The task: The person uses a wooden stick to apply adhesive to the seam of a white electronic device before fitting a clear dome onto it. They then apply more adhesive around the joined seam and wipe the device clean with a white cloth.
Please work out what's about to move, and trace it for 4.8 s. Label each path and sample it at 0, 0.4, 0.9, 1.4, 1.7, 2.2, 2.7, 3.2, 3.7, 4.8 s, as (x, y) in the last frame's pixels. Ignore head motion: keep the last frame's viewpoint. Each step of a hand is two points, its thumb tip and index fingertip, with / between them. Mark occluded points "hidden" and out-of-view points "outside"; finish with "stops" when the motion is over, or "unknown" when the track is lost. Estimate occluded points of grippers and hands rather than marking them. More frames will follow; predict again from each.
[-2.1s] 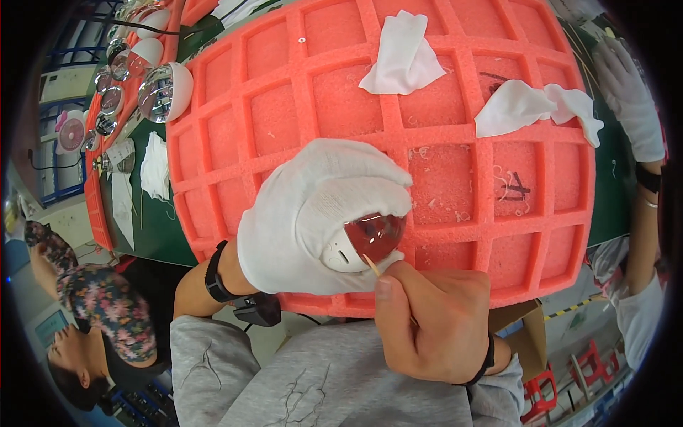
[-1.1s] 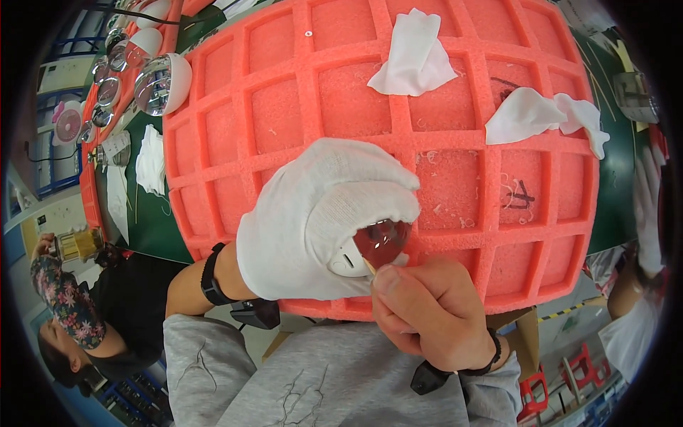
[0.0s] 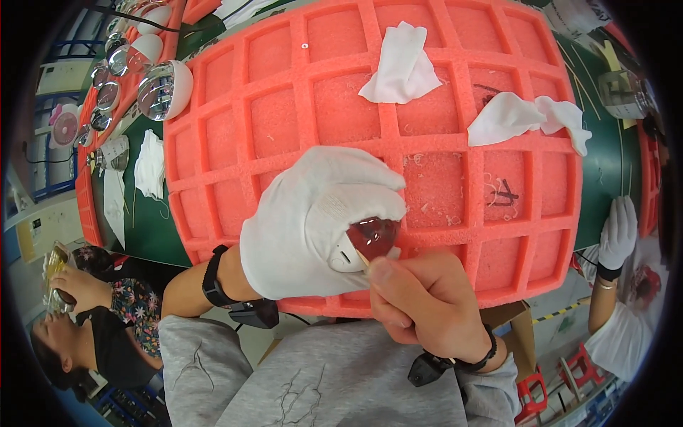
white device with clear dome: (363, 241) (364, 240) (367, 239) (366, 238) (369, 235) (359, 235) (363, 227) (368, 201) (365, 214) (380, 213)
thin wooden stick: (365, 262) (360, 250) (364, 252) (372, 253) (371, 256) (446, 249) (424, 239) (460, 164) (502, 22) (511, 116)
white wiping cloth: (504, 118) (504, 118) (504, 118) (504, 118) (504, 118) (504, 118) (504, 118) (504, 118) hidden (486, 116)
left hand: (381, 259)/(396, 207) (385, 253)/(398, 211) (388, 251)/(400, 209) (383, 252)/(400, 211) (382, 250)/(397, 201) (391, 259)/(402, 163) (348, 217)/(388, 184) (387, 234)/(396, 162) (376, 247)/(403, 177) (381, 241)/(397, 174)
right hand: (378, 251)/(401, 326) (373, 246)/(398, 323) (380, 247)/(404, 320) (384, 251)/(400, 332) (380, 251)/(402, 330) (450, 238)/(439, 305) (433, 251)/(394, 262) unknown

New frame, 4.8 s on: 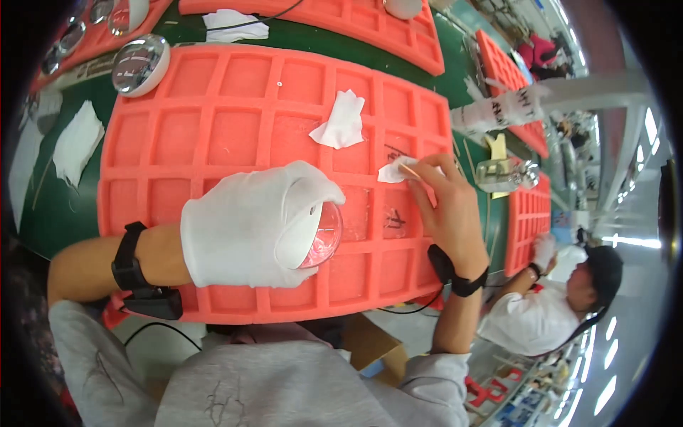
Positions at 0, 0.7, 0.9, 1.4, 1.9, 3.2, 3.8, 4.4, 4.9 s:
white device with clear dome: (312, 234) (327, 234) (327, 230) (318, 224) (317, 223) (310, 230) (306, 230) (305, 226) (310, 229)
thin wooden stick: (412, 173) (494, 176) (509, 177) (536, 179) (533, 180) hidden (354, 313) (329, 306) (331, 332)
white wiping cloth: (395, 171) (543, 167) (527, 167) (528, 163) (527, 164) (338, 235) (330, 233) (330, 223) (336, 228)
left hand: (307, 259)/(332, 203) (312, 238)/(337, 199) (312, 252)/(337, 204) (309, 254)/(331, 198) (305, 256)/(321, 193) (313, 251)/(312, 198) (311, 253)/(320, 199) (310, 249)/(321, 197) (305, 253)/(326, 197)
right hand: (428, 175)/(422, 152) (548, 177)/(551, 173) (529, 174)/(532, 168) (532, 174)/(535, 168) (532, 176)/(536, 168) (366, 260)/(366, 218) (344, 272)/(336, 222) (346, 270)/(338, 218) (338, 286)/(340, 248)

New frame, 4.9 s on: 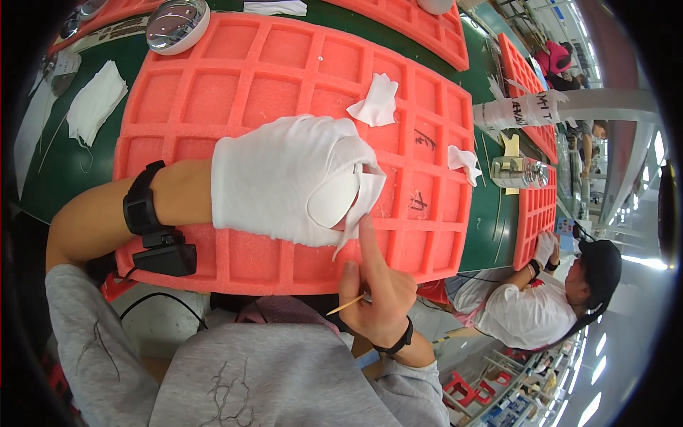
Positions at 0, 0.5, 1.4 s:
thin wooden stick: (348, 304) (339, 299) (404, 223)
white wiping cloth: (364, 200) (355, 210) (344, 206)
left hand: (328, 223)/(356, 169) (317, 228)/(357, 174) (347, 222)/(352, 173)
right hand: (355, 259)/(366, 219) (352, 257)/(368, 209) (543, 134)/(554, 120)

